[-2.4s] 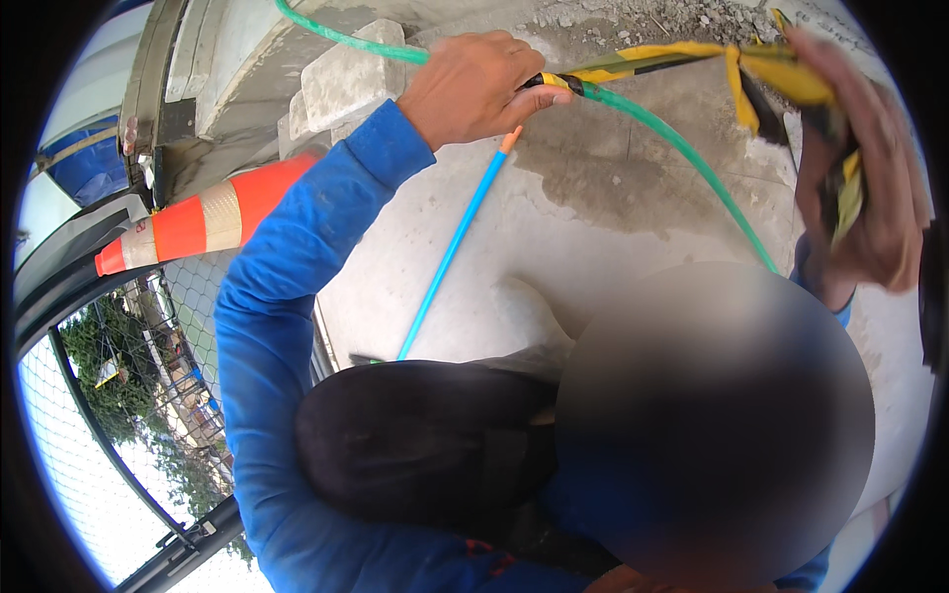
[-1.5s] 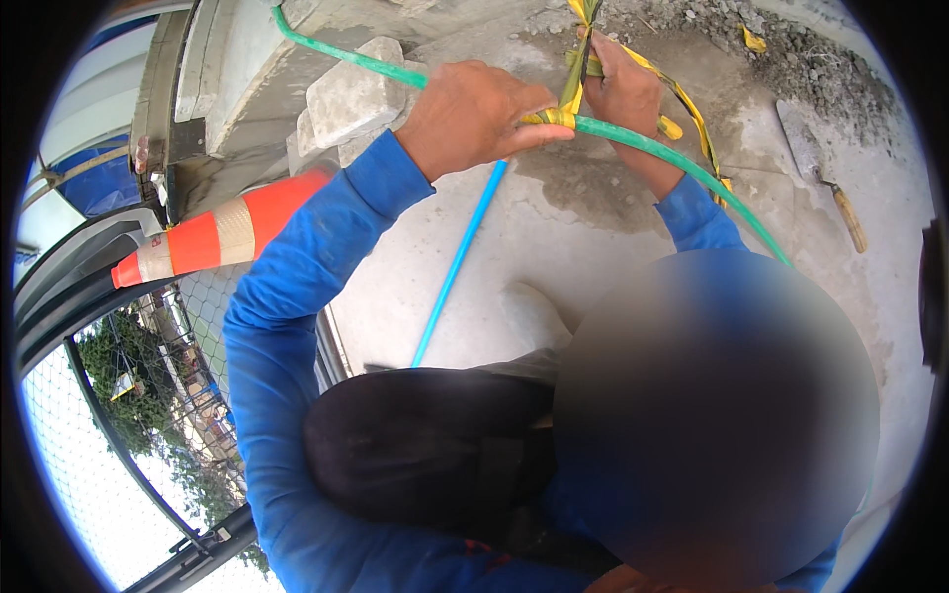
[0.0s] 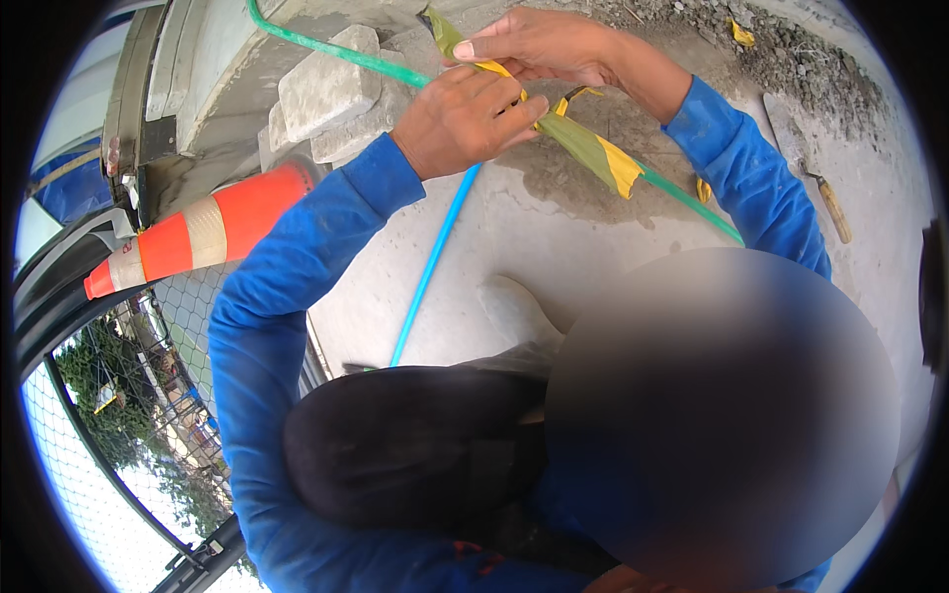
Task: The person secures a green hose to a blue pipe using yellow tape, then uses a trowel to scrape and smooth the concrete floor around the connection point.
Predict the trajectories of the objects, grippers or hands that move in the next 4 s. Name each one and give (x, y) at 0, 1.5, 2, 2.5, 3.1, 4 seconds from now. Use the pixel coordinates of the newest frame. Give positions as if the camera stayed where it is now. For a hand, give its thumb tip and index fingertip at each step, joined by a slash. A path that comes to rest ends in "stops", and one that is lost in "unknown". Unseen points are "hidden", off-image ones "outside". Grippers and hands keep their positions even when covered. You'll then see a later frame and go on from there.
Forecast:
green hose: (543, 125) (564, 129) (563, 122) (567, 96) (568, 110) (566, 141)
yellow and black tape strip: (534, 107) (552, 91) (564, 93) (571, 120) (561, 120) (562, 103)
left hand: (524, 132)/(547, 104) (525, 135)/(529, 108) (533, 130)/(528, 107) (549, 102)/(530, 84) (535, 116)/(533, 84) (532, 148)/(509, 129)
right hand: (522, 73)/(478, 52) (564, 44)/(546, 53) (592, 46)/(568, 37) (537, 230)/(519, 217) (585, 322)/(576, 317) (620, 10)/(592, 29)

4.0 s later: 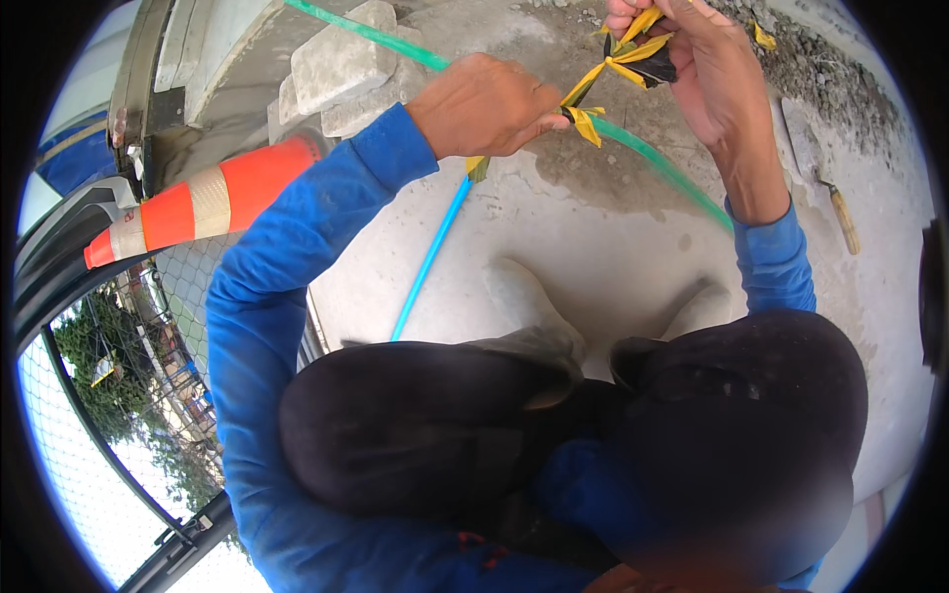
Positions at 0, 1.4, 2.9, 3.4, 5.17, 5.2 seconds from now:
green hose: (590, 123) (580, 126) (584, 157) (589, 158) (555, 182) (574, 176)
yellow and black tape strip: (590, 83) (570, 114) (496, 118) (546, 138) (501, 148) (546, 132)
left hand: (555, 126)/(532, 106) (546, 119)/(545, 93) (572, 128)/(580, 130) (543, 117)/(595, 125) (506, 140)/(550, 129) (508, 139)/(552, 128)
right hand: outside/(629, 12) (587, 88)/(582, 115) (318, 134)/(336, 145) (398, 158)/(430, 135) (467, 118)/(489, 117) (518, 114)/(526, 114)

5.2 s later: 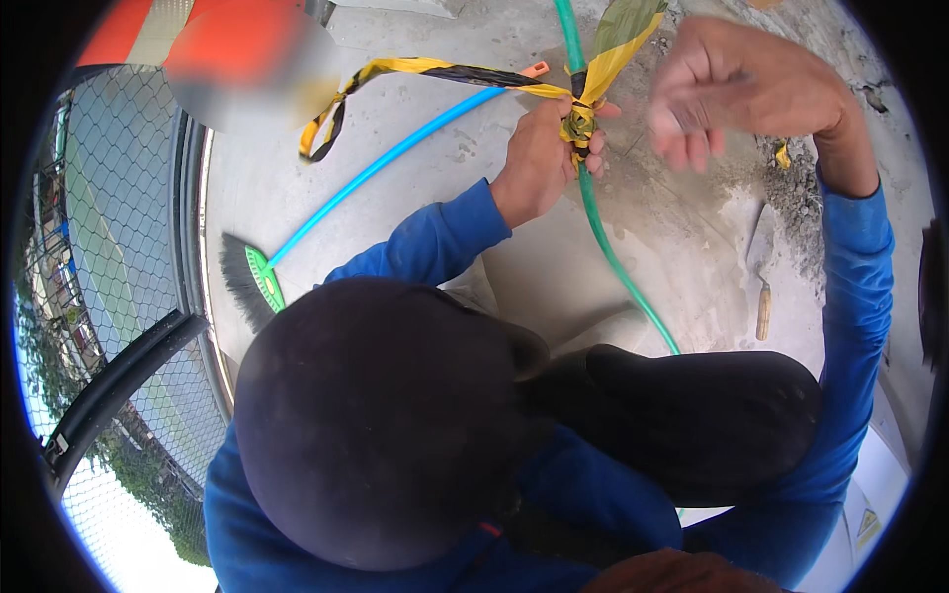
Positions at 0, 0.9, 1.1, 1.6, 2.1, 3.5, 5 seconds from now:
green hose: (583, 163) (576, 155) (601, 148) (650, 151) (662, 158) (660, 157) (620, 151)
yellow and black tape strip: (578, 111) (581, 102) (603, 108) (634, 96) (646, 101) (641, 100) (601, 101)
left hand: (537, 98)/(584, 111) (592, 103)/(601, 112) (606, 86)/(614, 89) (649, 133)/(672, 89) (653, 119)/(679, 110) (641, 132)/(659, 94) (570, 45)/(615, 78)
right hand: (629, 99)/(612, 97) (652, 128)/(661, 162) (654, 167)/(648, 205) (671, 210)/(700, 218) (650, 171)/(635, 177) (639, 156)/(628, 161) (642, 122)/(647, 124)

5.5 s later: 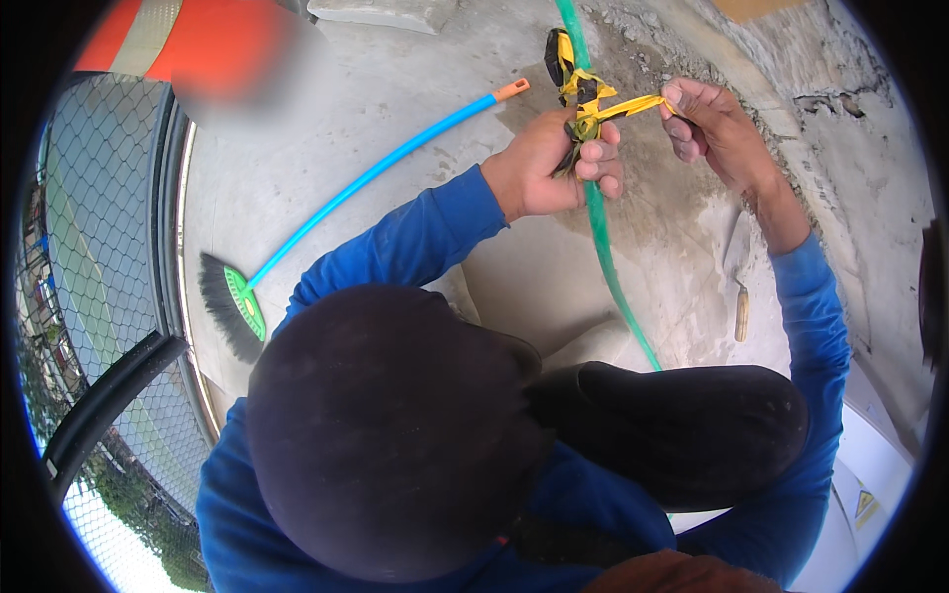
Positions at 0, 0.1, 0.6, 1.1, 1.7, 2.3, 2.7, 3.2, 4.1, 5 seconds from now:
green hose: (590, 178) (583, 178) (590, 187) (596, 158) (617, 178) (625, 167) (628, 172) (622, 169) (624, 164) (606, 167)
yellow and black tape strip: (590, 113) (589, 123) (606, 125) (591, 112) (607, 139) (631, 130) (637, 127) (622, 116) (621, 121) (598, 132)
left hand: (596, 106)/(609, 136) (601, 115)/(600, 149) (608, 103)/(641, 145) (577, 83)/(594, 90) (580, 119)/(603, 107) (627, 115)/(630, 110) (629, 112)/(629, 105) (610, 99)/(609, 89) (614, 121)/(608, 112) (582, 124)/(562, 141)
right hand: (667, 88)/(662, 114) (648, 92)/(639, 113) (637, 83)/(635, 102) (646, 83)/(643, 94) (640, 178)/(648, 170) (654, 102)/(662, 105) (641, 83)/(645, 93) (635, 110)/(629, 106) (640, 110)/(619, 112) (624, 116)/(618, 133)

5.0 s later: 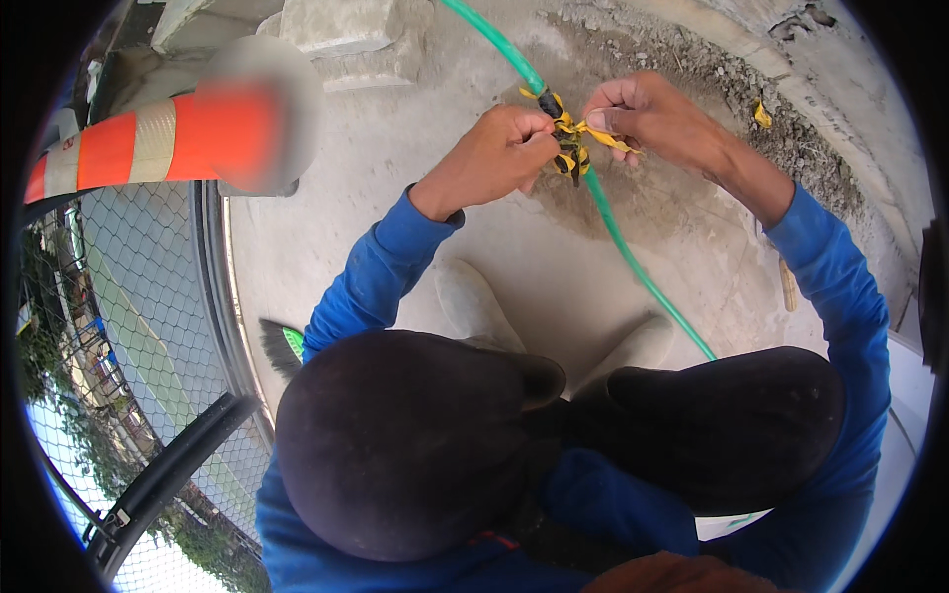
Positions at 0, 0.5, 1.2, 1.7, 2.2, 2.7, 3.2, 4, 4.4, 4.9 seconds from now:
green hose: (589, 173) (556, 179) (578, 171) (589, 165) (588, 167) (609, 158) (601, 164) (603, 156) (599, 160) (599, 168)
yellow and black tape strip: (571, 141) (526, 148) (552, 138) (562, 133) (569, 123) (591, 133) (583, 126) (588, 122) stops
left hand: (552, 139)/(538, 162) (493, 147)/(499, 161) (525, 150)/(526, 167) (524, 131)/(538, 143) (537, 97)/(551, 95) (571, 92)/(568, 60) (561, 105)/(551, 84) (578, 113)/(550, 92) (568, 108)/(550, 99) (565, 112)/(574, 103)
right hand: (591, 117)/(593, 135) (656, 85)/(661, 101) (569, 124)/(568, 131) (583, 116)/(581, 124) (591, 130)/(596, 123) (601, 103)/(592, 87) (580, 91)/(586, 99) (592, 101)/(587, 96) (582, 103)/(579, 97) (588, 100)/(574, 103)

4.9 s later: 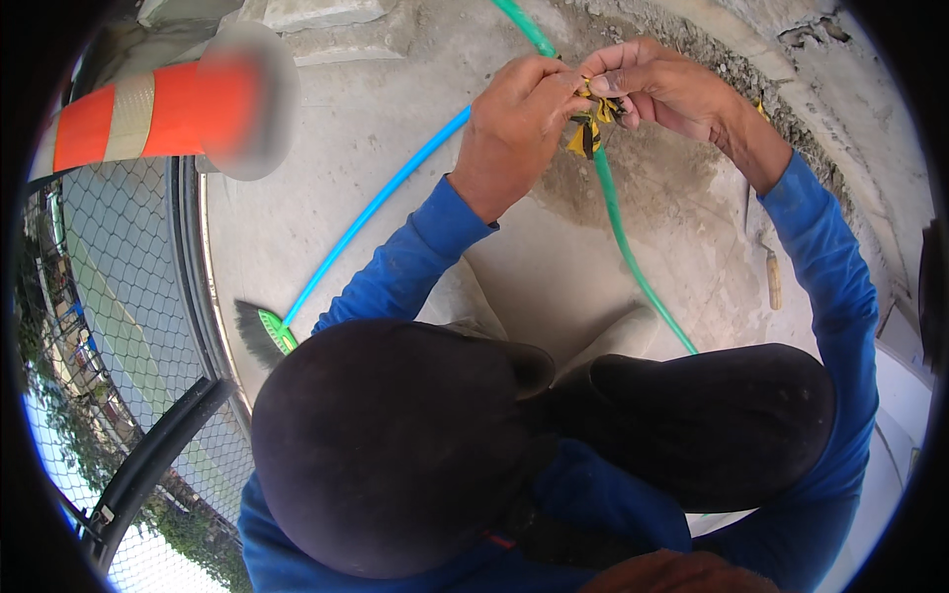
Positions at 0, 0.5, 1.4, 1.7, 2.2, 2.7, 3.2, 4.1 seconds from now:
green hose: (599, 154) (587, 146) (542, 127) (512, 161) (502, 171) (488, 164) (494, 181) (491, 155)
yellow and black tape strip: (593, 113) (575, 109) (523, 93) (487, 129) (476, 142) (465, 140) (473, 149) (472, 124)
trowel with wooden handle: (762, 242) (762, 242) (762, 242) (761, 238) (662, 214) (748, 172) (777, 215) (755, 287)
left hand: (567, 94)/(578, 85) (548, 99)/(556, 91) (491, 68)/(506, 73) (488, 95)/(494, 100) (464, 113)/(472, 117) (458, 108)/(467, 115) (469, 119)/(479, 139) (474, 118)/(482, 129)
right hand: (593, 84)/(577, 86) (580, 85)/(572, 83) (751, 273)/(777, 267) (756, 254)/(758, 251) (666, 257)/(672, 249) (737, 206)/(739, 211) (760, 241)/(771, 237) (752, 322)/(756, 321)

